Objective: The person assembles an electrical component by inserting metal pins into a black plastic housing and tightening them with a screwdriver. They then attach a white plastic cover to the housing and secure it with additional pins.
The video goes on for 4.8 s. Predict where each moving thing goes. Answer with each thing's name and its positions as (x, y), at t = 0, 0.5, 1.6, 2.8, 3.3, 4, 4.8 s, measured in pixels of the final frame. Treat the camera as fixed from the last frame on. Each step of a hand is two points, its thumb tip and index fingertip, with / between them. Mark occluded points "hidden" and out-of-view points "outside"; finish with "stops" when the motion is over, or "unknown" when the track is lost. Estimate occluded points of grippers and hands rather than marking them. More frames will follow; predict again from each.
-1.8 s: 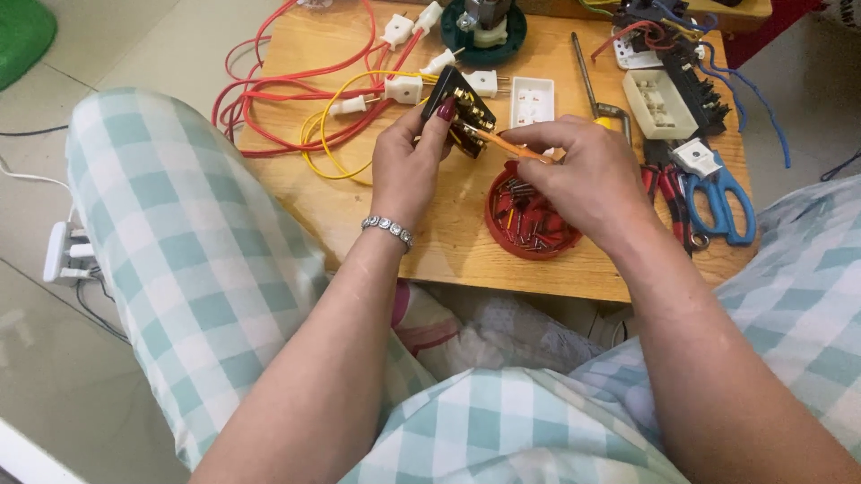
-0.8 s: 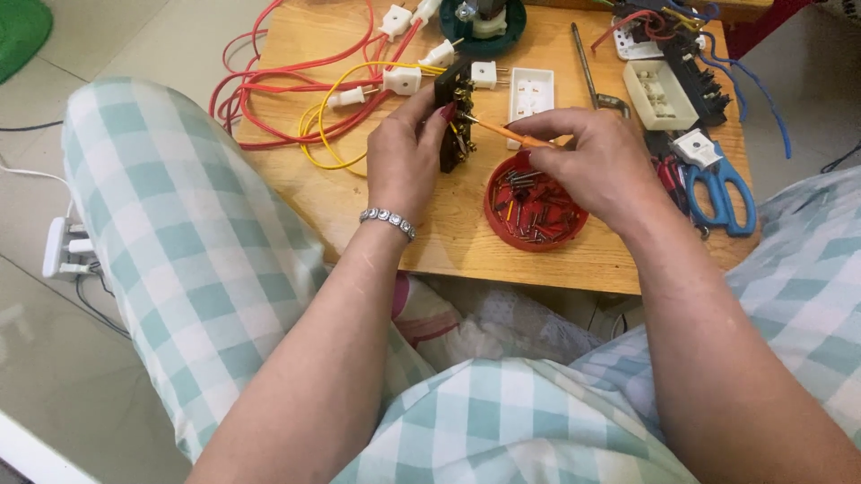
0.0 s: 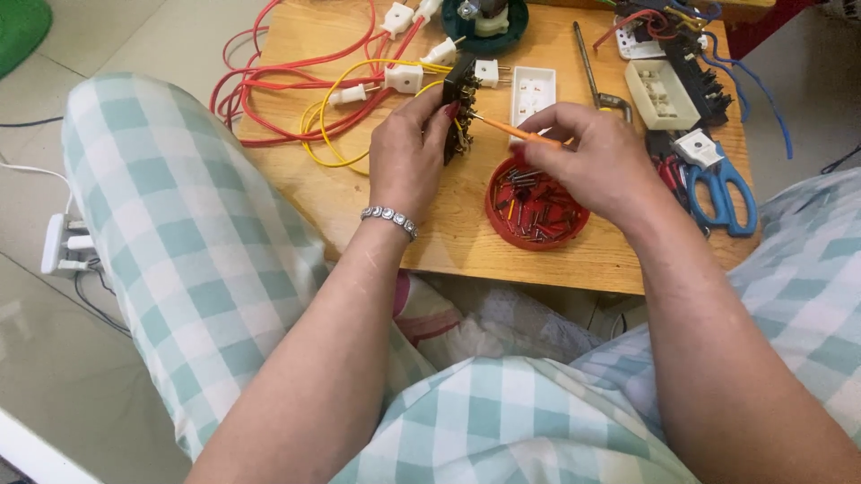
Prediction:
black socket plate with brass terminals: (460, 106) (463, 107) (466, 105) (470, 119) (473, 117) (482, 118) (486, 118)
left hand: (445, 114)/(448, 92) (447, 116)/(453, 93) (454, 118)/(451, 92) (458, 112)/(456, 96) (459, 111)/(462, 97) (471, 116)/(475, 98) (476, 125)/(473, 114)
right hand: (527, 152)/(526, 136) (541, 160)/(522, 131) (541, 166)/(515, 137) (492, 149)/(504, 143) (503, 144)/(497, 147) (517, 128)/(510, 125) (522, 120)/(519, 124)

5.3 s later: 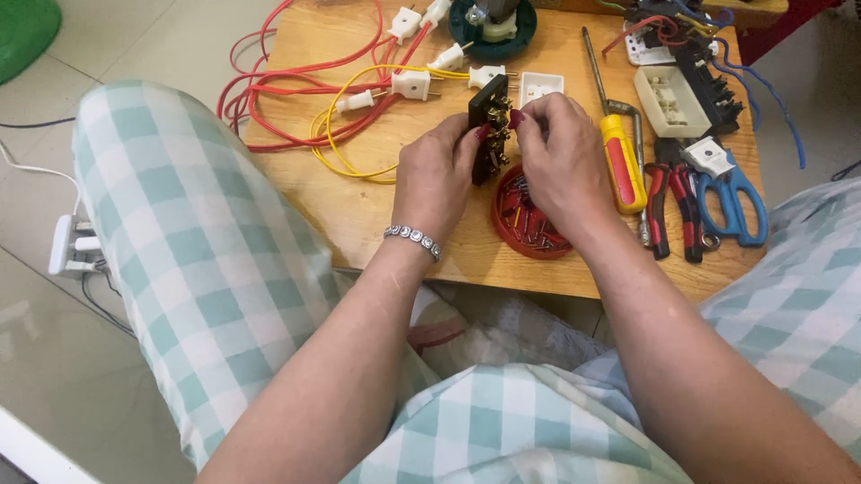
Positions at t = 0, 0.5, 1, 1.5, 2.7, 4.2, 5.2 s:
left hand: (478, 130)/(477, 122) (480, 133)/(478, 126) (483, 141)/(482, 129) (481, 139)/(478, 129) (489, 139)/(478, 133) (475, 122)/(485, 114) (462, 117)/(474, 121)
right hand: (530, 120)/(522, 125) (536, 117)/(525, 116) (534, 118)/(524, 116) (521, 126)/(519, 128) (515, 139)/(511, 143) (540, 99)/(522, 119) (524, 109)/(513, 112)

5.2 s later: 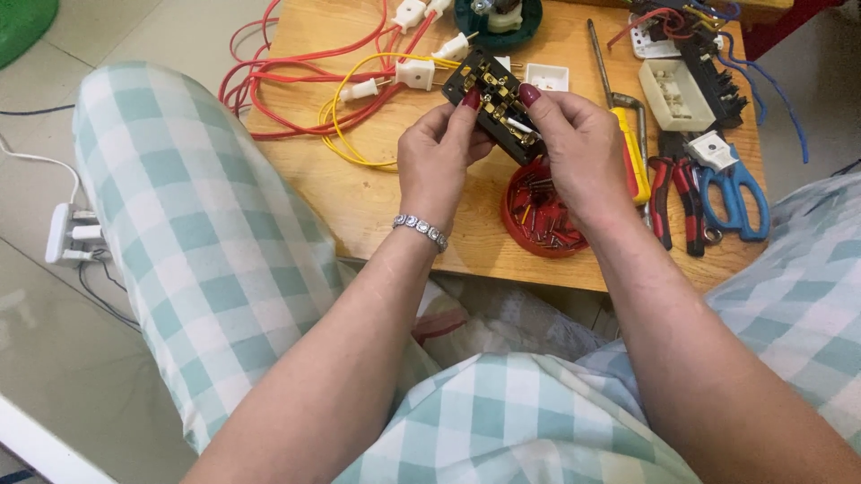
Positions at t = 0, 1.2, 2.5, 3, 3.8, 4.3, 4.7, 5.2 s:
black socket plate with brass terminals: (498, 106) (487, 116) (435, 96) (439, 96) (441, 94) stops
small orange screwdriver: hidden hidden (580, 152) (600, 90) (505, 125) (501, 125) (508, 132) (507, 129)
left hand: (469, 106)/(481, 111) (474, 111)/(470, 116) (425, 103)/(419, 87) (428, 109)/(425, 90) (430, 107)/(424, 86) (437, 108)/(432, 89) stops
right hand: (532, 98)/(520, 102) (517, 115)/(512, 108) (595, 169)/(602, 171) (594, 134)/(610, 124) (514, 147)/(518, 133) (513, 139)/(512, 136) (512, 160)/(519, 136) (521, 157)/(522, 149)

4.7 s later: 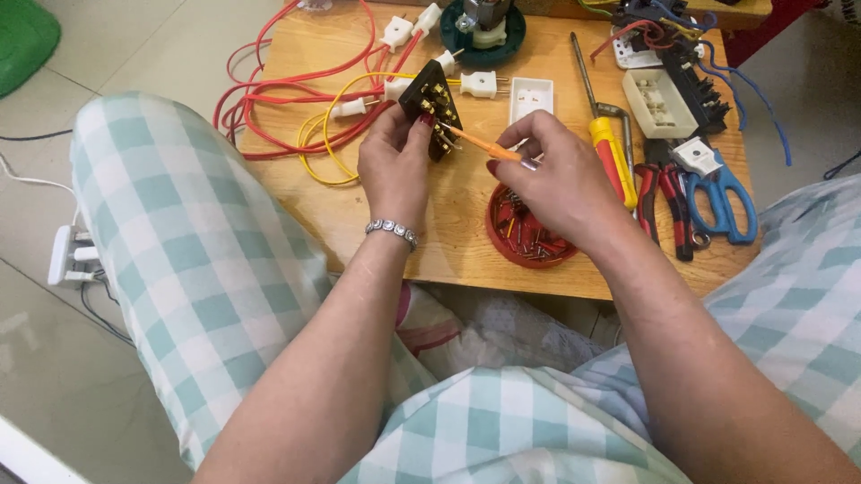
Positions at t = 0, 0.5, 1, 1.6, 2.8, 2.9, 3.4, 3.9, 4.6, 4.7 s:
black socket plate with brass terminals: (433, 109) (432, 107) (434, 109) (437, 110) (442, 112) (444, 112) (449, 116) (454, 118) stops
left hand: (424, 124)/(419, 104) (425, 121)/(418, 102) (427, 123)/(422, 104) (431, 121)/(426, 104) (434, 133)/(435, 109) (435, 133)/(436, 110) (436, 135)/(439, 113) (439, 139)/(446, 117) stops
right hand: (497, 174)/(503, 150) (506, 171)/(507, 163) (506, 163)/(505, 162) (511, 156)/(502, 176) (502, 173)/(492, 164) stops

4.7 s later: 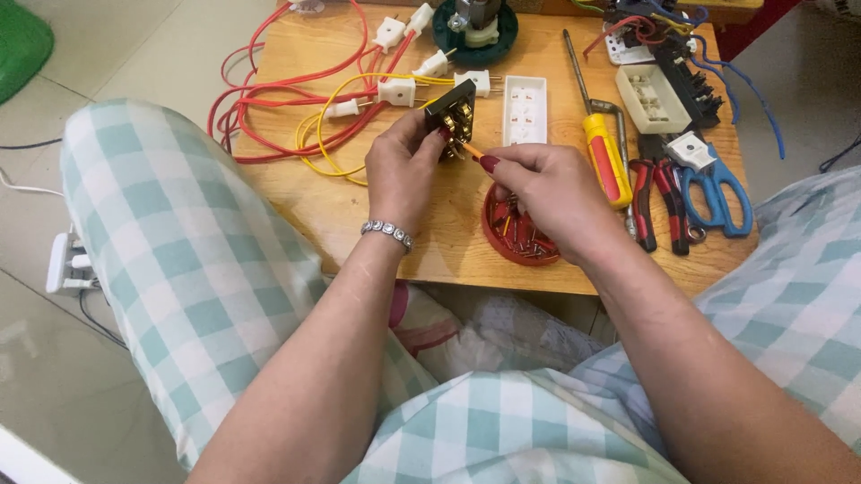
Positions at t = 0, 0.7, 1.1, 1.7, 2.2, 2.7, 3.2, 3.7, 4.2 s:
small orange screwdriver: (479, 155) (478, 158) (481, 158) (498, 174) (501, 177) (483, 165) (489, 169) stops
left hand: (435, 139)/(445, 118) (440, 142)/(444, 119) (439, 143)/(445, 118) (441, 138)/(448, 114) (443, 140)/(448, 117) (444, 142)/(451, 121) (446, 147)/(450, 122) (441, 138)/(445, 113) (454, 142)/(448, 116)
right hand: (499, 169)/(487, 159) (499, 175)/(483, 168) (501, 168)/(490, 164) (503, 159)/(488, 168) (498, 162)/(480, 161) (487, 171)/(470, 165) (496, 171)/(480, 174) (488, 166)/(480, 157) (494, 193)/(482, 159)

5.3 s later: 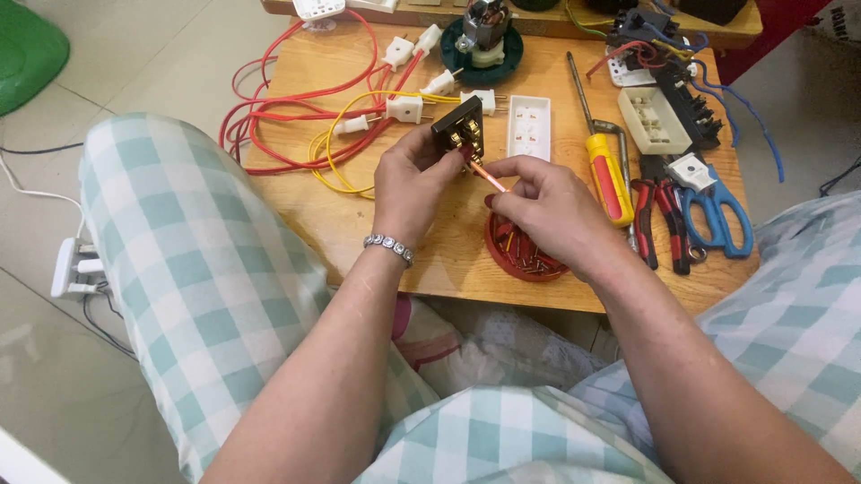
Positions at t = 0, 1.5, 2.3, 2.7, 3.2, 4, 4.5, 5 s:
small orange screwdriver: (495, 183) (495, 177) (495, 179) (492, 179) (480, 176) (478, 160) (484, 166) (484, 167)
left hand: (468, 156)/(457, 131) (461, 153)/(457, 128) (454, 155)/(455, 133) (456, 155)/(459, 132) (463, 161)/(465, 139) (444, 141)/(439, 126) (453, 144)/(451, 126) (456, 148)/(453, 130)
right hand: (501, 210)/(486, 180) (506, 209)/(489, 177) (507, 206)/(490, 178) (501, 201)/(485, 176) (496, 190)/(484, 175) (491, 179)/(481, 162) (498, 190)/(485, 169) (497, 180)/(486, 173)

